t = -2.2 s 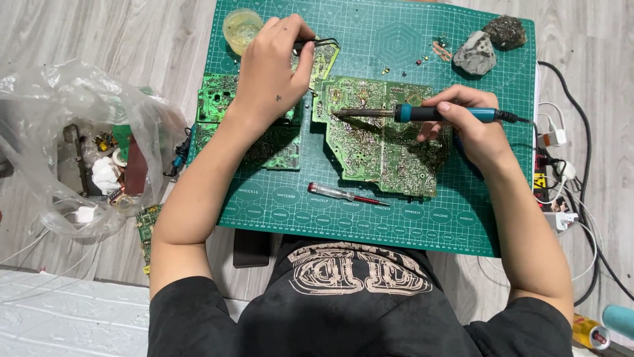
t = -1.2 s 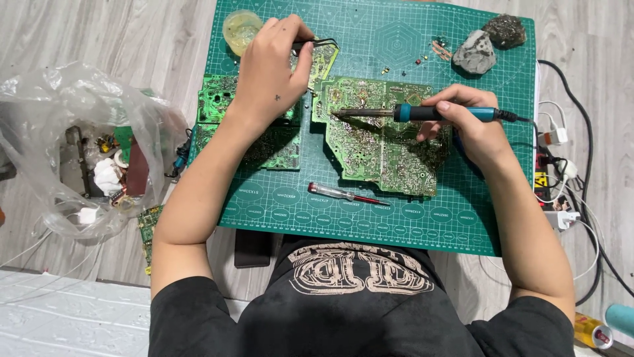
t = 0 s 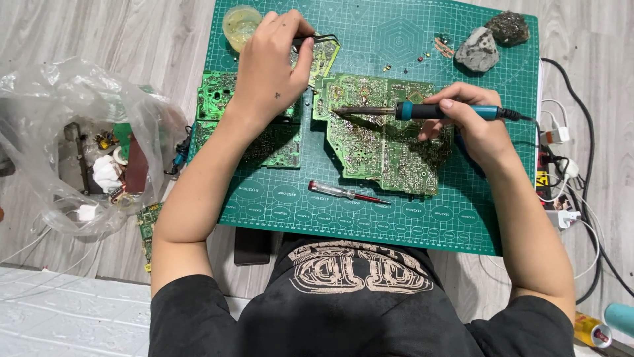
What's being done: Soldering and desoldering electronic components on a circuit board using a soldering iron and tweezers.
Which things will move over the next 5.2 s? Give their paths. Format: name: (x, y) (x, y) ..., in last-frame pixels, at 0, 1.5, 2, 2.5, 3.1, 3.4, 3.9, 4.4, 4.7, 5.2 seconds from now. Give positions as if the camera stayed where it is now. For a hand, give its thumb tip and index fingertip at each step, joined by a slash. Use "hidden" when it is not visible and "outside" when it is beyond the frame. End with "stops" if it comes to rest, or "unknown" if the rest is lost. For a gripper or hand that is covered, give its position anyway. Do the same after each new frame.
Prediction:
teal and black soldering iron: (416, 111) (458, 97) (461, 96) (487, 79) (521, 50) (533, 52) (554, 43) (570, 40) (572, 39) (579, 36)
curved black tweezers: (313, 38) (301, 52) (318, 67) (312, 66) (307, 56) (304, 53) (305, 44) (304, 48) (305, 48) (302, 43)
large green and brown circuit board: (385, 132) (385, 132) (385, 131) (391, 128) (417, 102) (424, 93) (441, 67) (443, 61) (443, 62) (446, 67)
left hand: (307, 41)/(306, 37) (301, 74)/(288, 61) (307, 129)/(302, 73) (315, 124)/(302, 73) (321, 101)/(297, 75) (325, 91)/(298, 71) (343, 71)/(301, 71) (343, 66)/(306, 74) (341, 65)/(306, 74) (341, 73)/(306, 69)
right hand: (441, 106)/(428, 104) (488, 89)/(472, 89) (493, 87)/(477, 88) (528, 75)/(509, 75) (575, 70)/(541, 47) (579, 72)/(546, 44) (596, 75)/(571, 43) (606, 76)/(585, 42) (610, 73)/(588, 40) (613, 79)/(599, 38)

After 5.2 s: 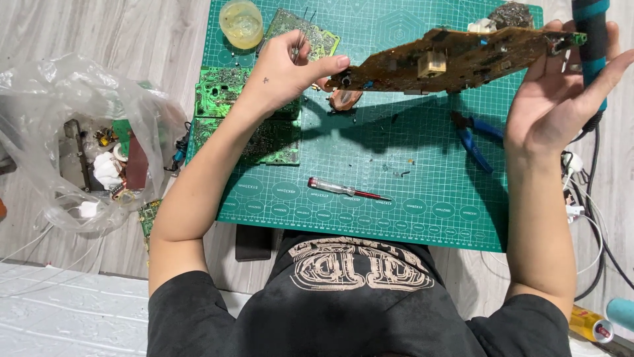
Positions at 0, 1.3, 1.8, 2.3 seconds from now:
teal and black soldering iron: (591, 24) (468, 93) (447, 96) (444, 98)
curved black tweezers: (301, 36) (319, 60) (323, 62) (324, 61)
large green and brown circuit board: (451, 60) (403, 118) stops
left hand: (342, 67)/(306, 63) (333, 115)/(320, 60) stops
right hand: (626, 69)/(612, 26) (494, 71)/(491, 82) (466, 78)/(466, 88) (461, 82)/(457, 92)

